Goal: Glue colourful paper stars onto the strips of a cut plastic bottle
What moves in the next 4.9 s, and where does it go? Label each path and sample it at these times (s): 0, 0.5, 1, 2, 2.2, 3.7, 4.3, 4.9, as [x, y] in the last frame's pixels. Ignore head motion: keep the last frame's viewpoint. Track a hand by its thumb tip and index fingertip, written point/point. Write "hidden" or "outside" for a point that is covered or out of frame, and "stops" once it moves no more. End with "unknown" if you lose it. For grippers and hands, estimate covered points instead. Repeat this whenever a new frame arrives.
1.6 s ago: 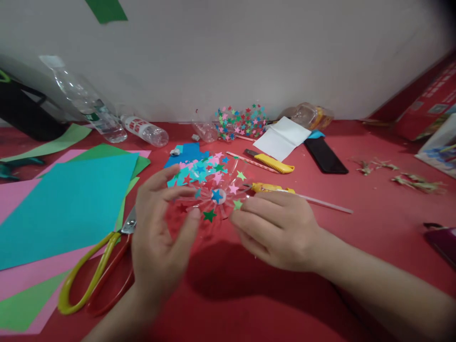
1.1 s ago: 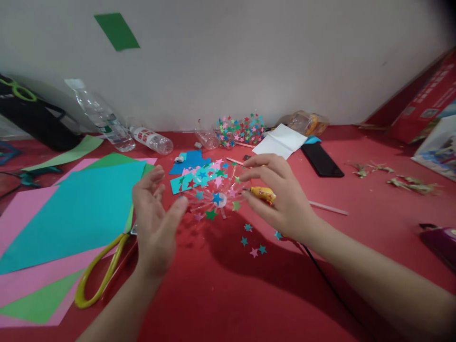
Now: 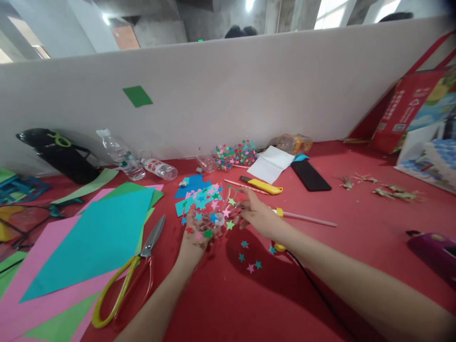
cut plastic bottle with star-tipped strips: [215, 215] [209, 214] [210, 219] [214, 219] [214, 219] [214, 223] stops
left hand: [219, 232]/[200, 206] [219, 228]/[206, 221] [222, 235]/[211, 236] [225, 234]/[215, 234] [226, 235]/[216, 237] [205, 231]/[198, 213] [178, 207]/[183, 201] [183, 208]/[184, 202]
right hand: [245, 216]/[236, 192] [245, 201]/[240, 182] [231, 221]/[225, 209] [229, 222]/[222, 217] [229, 219]/[224, 218] [231, 210]/[230, 201] [231, 217]/[231, 202] [235, 210]/[237, 206]

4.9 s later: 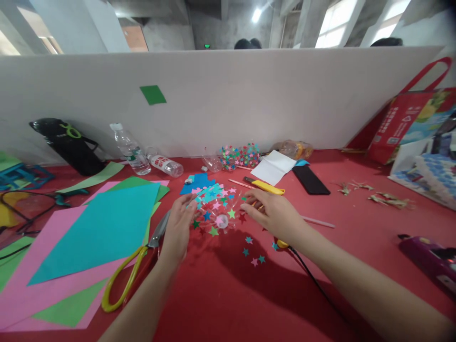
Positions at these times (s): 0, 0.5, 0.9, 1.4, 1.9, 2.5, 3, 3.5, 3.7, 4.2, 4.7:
left hand: [195, 200]/[194, 196] [195, 201]/[193, 191] [221, 223]/[225, 206] [218, 221]/[222, 204] [217, 219]/[220, 204] [220, 220]/[224, 204] [220, 221]/[224, 206] [213, 217]/[221, 203] stops
right hand: [244, 205]/[244, 202] [267, 210]/[263, 211] [233, 216]/[228, 205] [233, 215]/[227, 206] [234, 216]/[231, 208] [231, 221]/[229, 210] [234, 216]/[231, 206] [233, 215]/[229, 207] [237, 203]/[234, 206] stops

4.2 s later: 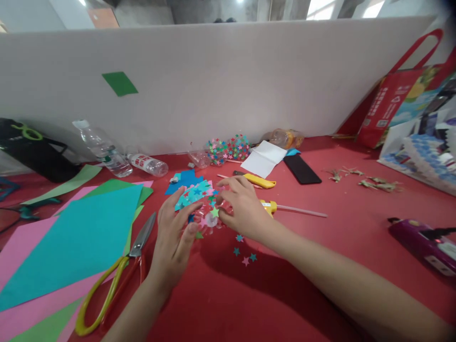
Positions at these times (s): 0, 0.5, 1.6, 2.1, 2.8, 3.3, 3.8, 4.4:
left hand: [195, 220]/[204, 203] [197, 221]/[207, 205] [216, 200]/[222, 192] [213, 199]/[218, 193] [213, 198]/[220, 195] [205, 197]/[215, 192] [192, 204]/[204, 198] [171, 221]/[177, 207]
right hand: [221, 208]/[217, 207] [221, 205]/[221, 207] [223, 204]/[221, 204] [222, 206]/[221, 206] [224, 208]/[222, 205] [229, 198]/[226, 202] [242, 188]/[236, 195] [252, 204]/[244, 194]

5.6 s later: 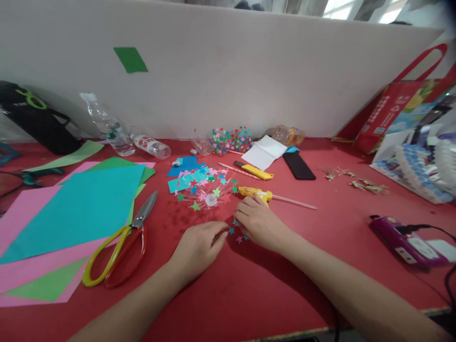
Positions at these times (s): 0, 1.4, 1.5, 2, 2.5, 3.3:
yellow hot glue gun: [260, 195] [258, 196] [259, 196] [274, 180] [253, 230] [251, 232]
small blue paper star: [236, 222] [225, 232] [216, 227] [196, 208] [197, 209] [201, 214]
left hand: [225, 232]/[229, 231] [221, 232]/[219, 243] [210, 226]/[210, 238] [192, 211]/[193, 220] [193, 215]/[197, 217] [197, 218]/[200, 227]
right hand: [237, 221]/[239, 224] [257, 201]/[269, 209] [259, 199]/[270, 207] [265, 204]/[260, 204] [243, 246]/[250, 246] [236, 242]/[250, 246]

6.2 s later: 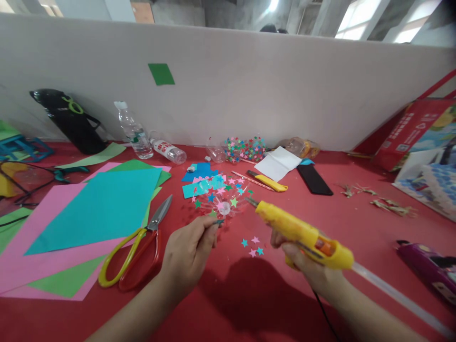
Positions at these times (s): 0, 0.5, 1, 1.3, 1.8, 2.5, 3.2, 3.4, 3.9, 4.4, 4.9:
yellow hot glue gun: [306, 237] [285, 195] [267, 202] stops
small blue paper star: [220, 222] [229, 228] [236, 236] [236, 240] [234, 229] [230, 219] [227, 222] stops
left hand: [212, 227]/[217, 232] [226, 230]/[226, 243] [238, 236]/[232, 253] [236, 239]/[231, 259] [225, 230]/[228, 235] [220, 227]/[225, 217] [216, 228]/[224, 213] [218, 225]/[226, 221] [219, 236]/[228, 224] [217, 233]/[228, 222] [220, 229]/[231, 221]
right hand: [279, 237]/[279, 241] [278, 207]/[281, 214] [257, 226]/[255, 232] [241, 239]/[239, 243] [240, 224]/[237, 230] [236, 219]/[233, 223] [232, 224]/[230, 228] stops

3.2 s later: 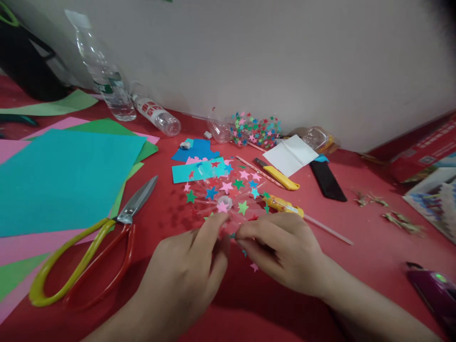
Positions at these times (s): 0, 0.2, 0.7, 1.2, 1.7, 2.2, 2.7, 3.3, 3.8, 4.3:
left hand: [215, 240]/[228, 218] [217, 234]/[228, 227] [217, 249]/[231, 232] [216, 246]/[233, 231] [221, 242]/[238, 233] [225, 239]/[237, 236] [222, 235]/[230, 237] [225, 235]/[235, 229] stops
right hand: [242, 241]/[238, 245] [242, 240]/[239, 247] [239, 239]/[235, 244] [241, 236]/[238, 244] [242, 237]/[238, 241] [238, 235]/[232, 230] [240, 235]/[234, 229] [241, 234]/[237, 231] [243, 233]/[240, 242] [240, 236]/[240, 245]

